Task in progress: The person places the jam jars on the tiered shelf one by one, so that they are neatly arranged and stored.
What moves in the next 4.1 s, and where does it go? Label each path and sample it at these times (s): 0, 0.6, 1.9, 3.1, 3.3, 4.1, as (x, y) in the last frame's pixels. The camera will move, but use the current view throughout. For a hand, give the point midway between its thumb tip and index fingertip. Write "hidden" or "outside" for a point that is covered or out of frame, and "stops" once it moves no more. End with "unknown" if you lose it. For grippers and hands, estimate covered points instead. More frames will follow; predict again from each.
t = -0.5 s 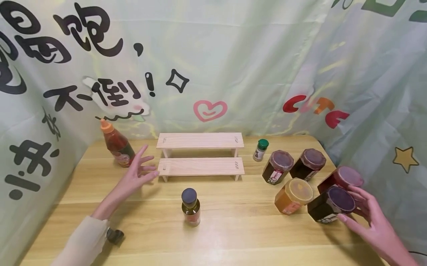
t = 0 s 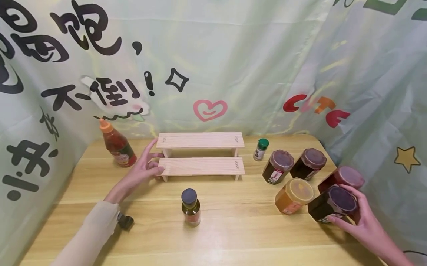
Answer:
dark purple jam jar: (332, 205) (336, 208) (332, 158) (218, 119) (204, 122) (185, 127)
right hand: (342, 203) (349, 205) (346, 152) (221, 111) (207, 114) (186, 120)

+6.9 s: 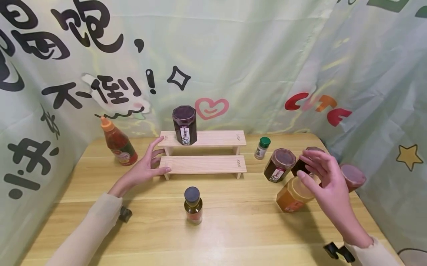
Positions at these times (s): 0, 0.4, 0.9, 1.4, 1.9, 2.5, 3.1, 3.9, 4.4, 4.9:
orange jam jar: (295, 195) (295, 195) (298, 194) (297, 196) (289, 195) (273, 169) (250, 138) (226, 125) (222, 125) (221, 125)
right hand: (308, 163) (309, 186) (302, 190) (302, 193) (294, 191) (280, 165) (256, 132) (229, 119) (224, 118) (224, 118)

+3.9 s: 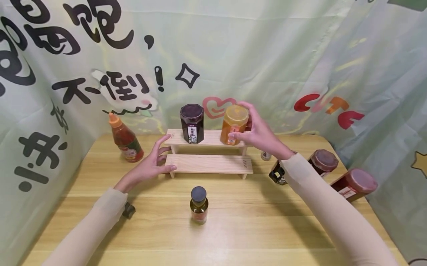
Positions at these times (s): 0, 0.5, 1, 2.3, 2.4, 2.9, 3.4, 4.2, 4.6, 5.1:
dark red jam jar: (282, 171) (282, 171) (282, 171) (282, 171) (282, 171) (282, 171) (291, 167) (286, 172) (282, 167) (251, 160)
right hand: (237, 119) (232, 118) (232, 118) (295, 134) (297, 140) (297, 159) (294, 162) (294, 166) (288, 163) (257, 157)

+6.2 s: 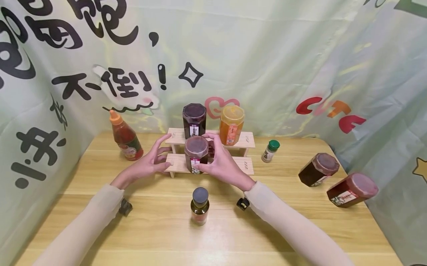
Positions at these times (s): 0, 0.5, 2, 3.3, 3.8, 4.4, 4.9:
dark red jam jar: (197, 154) (193, 153) (188, 152) stops
dark red jam jar: (319, 170) (319, 170) (319, 170) (319, 170) (316, 168) (309, 169) (305, 168)
right hand: (201, 152) (198, 151) (245, 150) (329, 156) (326, 161) (314, 162) (310, 161)

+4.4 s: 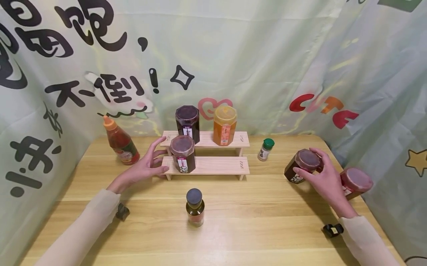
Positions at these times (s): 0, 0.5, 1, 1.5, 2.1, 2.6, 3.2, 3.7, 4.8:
dark red jam jar: (302, 166) (298, 165) (284, 164) (256, 159) (224, 158) (214, 156) (212, 155) stops
right hand: (308, 159) (304, 158) (288, 156) (259, 151) (227, 152) (216, 151) (219, 159) (218, 159) (242, 157)

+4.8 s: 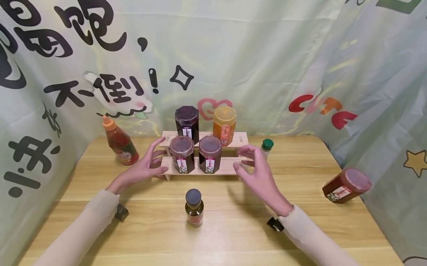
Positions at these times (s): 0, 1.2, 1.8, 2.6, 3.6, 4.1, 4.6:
red jam jar: (347, 185) (347, 185) (347, 185) (343, 186) (292, 175) (263, 164) (246, 158)
right hand: (242, 157) (354, 160) (369, 172) (353, 181) (300, 170) (269, 159) (251, 153)

